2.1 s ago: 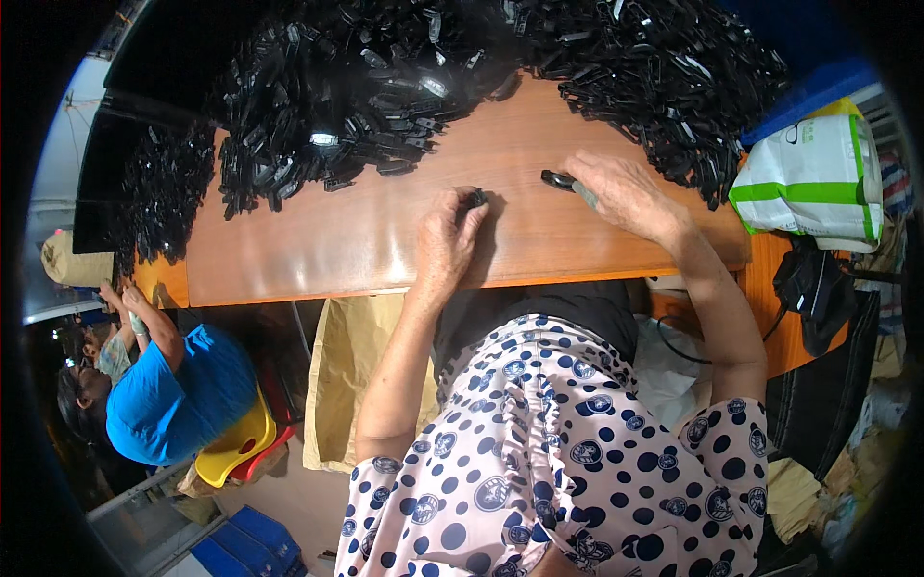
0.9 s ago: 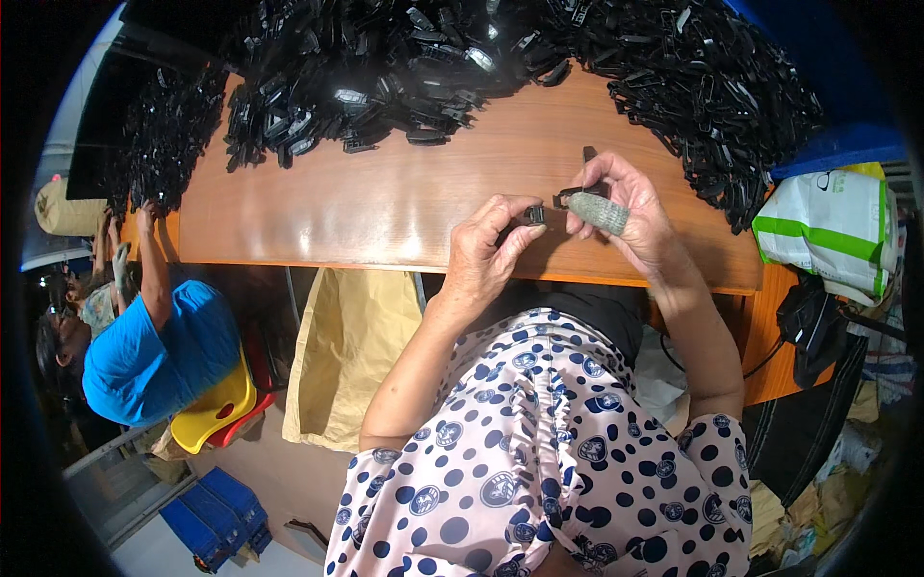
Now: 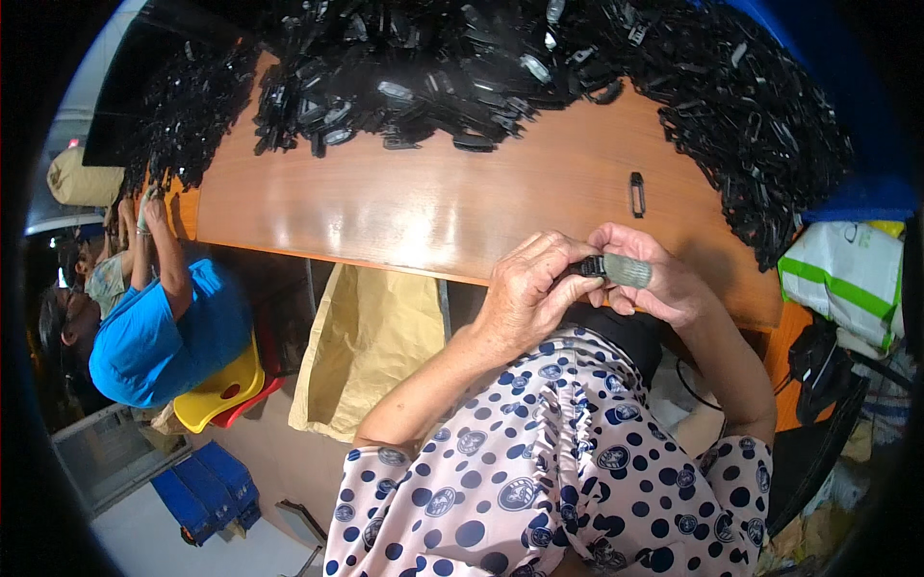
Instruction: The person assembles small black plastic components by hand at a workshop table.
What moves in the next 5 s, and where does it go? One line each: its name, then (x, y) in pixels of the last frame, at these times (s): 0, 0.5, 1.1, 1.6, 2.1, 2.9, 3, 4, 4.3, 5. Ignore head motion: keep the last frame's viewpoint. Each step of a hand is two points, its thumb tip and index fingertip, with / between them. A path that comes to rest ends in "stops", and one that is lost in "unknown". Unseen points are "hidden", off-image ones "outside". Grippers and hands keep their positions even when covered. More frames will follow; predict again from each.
black plastic clip body: (586, 267) (445, 308) hidden hidden hidden hidden hidden hidden hidden hidden
black plastic slotted frame: (601, 265) (454, 308) hidden hidden hidden hidden hidden hidden hidden hidden
black plastic slotted frame: (637, 193) (637, 193) (637, 193) (626, 183) (624, 236) (601, 246) (600, 248) (560, 267) (575, 232) hidden
black plastic clip body: hidden hidden hidden (486, 198) (557, 248) (556, 250) (556, 251) (549, 275) (560, 244) hidden
left hand: (589, 283)/(587, 255) (451, 318)/(469, 298) (389, 162)/(386, 146) (479, 209)/(480, 184) (563, 246)/(552, 241) (557, 264)/(552, 237) (557, 263)/(552, 237) (557, 284)/(550, 261) (560, 258)/(562, 236) (469, 141)/(439, 142)
right hand: (604, 264)/(588, 254) (458, 319)/(437, 310) (652, 204)/(659, 188) (624, 194)/(623, 178) (637, 241)/(609, 208) (598, 252)/(595, 237) (596, 253)/(591, 237) (568, 274)/(565, 266) (591, 256)/(545, 245) (677, 154)/(665, 127)

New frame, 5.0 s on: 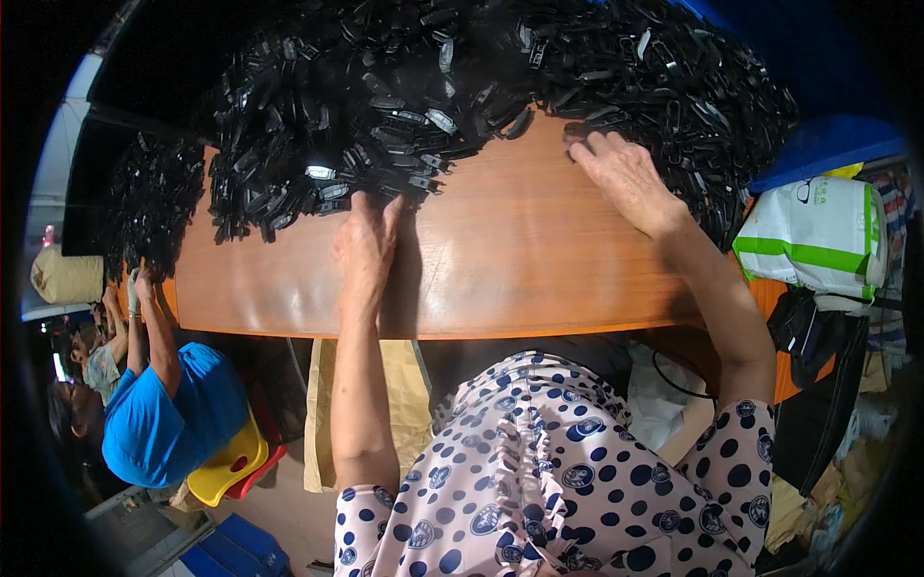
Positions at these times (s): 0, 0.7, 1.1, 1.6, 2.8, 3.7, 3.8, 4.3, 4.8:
black plastic clip body: hidden (488, 153) (486, 154) (466, 214) (481, 354) (495, 394) (496, 390) (485, 353) (417, 379)
black plastic slotted frame: hidden hidden (570, 211) (560, 228) (526, 359) (509, 392) (510, 386) (498, 347) (428, 377)
left hand: (397, 205)/(371, 210) (463, 225)/(460, 208) (473, 170)/(492, 153) (479, 223)/(461, 217) (493, 362)/(489, 335) (502, 392)/(495, 375) (503, 391)/(495, 374) (493, 367)/(486, 342) (432, 384)/(443, 364)
right hand: (601, 167)/(583, 144) (557, 190)/(547, 157) (576, 208)/(562, 183) (583, 240)/(570, 226) (518, 381)/(513, 353) (513, 402)/(515, 382) (515, 391)/(517, 373) (512, 355)/(490, 333) (430, 385)/(423, 393)

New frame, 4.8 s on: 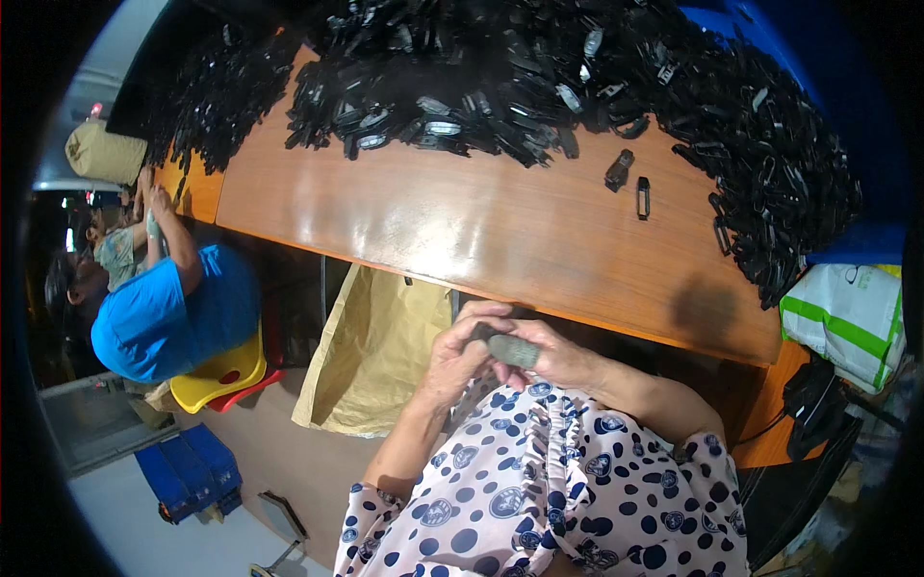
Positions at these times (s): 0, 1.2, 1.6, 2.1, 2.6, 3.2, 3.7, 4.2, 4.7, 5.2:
black plastic slotted frame: (642, 198) (642, 198) (636, 202) (603, 266) (607, 268) (598, 284) (601, 250) hidden hidden hidden
black plastic clip body: hidden hidden (515, 181) (565, 262) (576, 270) (584, 283) (593, 249) hidden hidden hidden
black plastic slotted piece: (619, 170) (619, 170) (619, 170) (619, 170) (619, 170) (619, 170) (619, 170) (614, 175) (640, 173) (643, 190)
black plastic clip body: hidden hidden hidden hidden hidden hidden hidden hidden (555, 200) (599, 216)
left hand: (493, 342)/(507, 326) (489, 171)/(506, 144) (516, 196)/(513, 178) (566, 275)/(567, 250) (575, 285)/(574, 262) (584, 301)/(585, 278) (598, 260)/(615, 250) (495, 162)/(504, 149) (558, 213)/(554, 195) (600, 228)/(596, 214)
right hand: (494, 342)/(477, 350) (648, 207)/(654, 187) (629, 217)/(627, 189) (628, 267)/(619, 248) (606, 275)/(605, 256) (604, 287)/(592, 280) (606, 261)/(572, 260) (634, 181)/(624, 162) (640, 199)/(643, 162) (647, 204)/(650, 174)

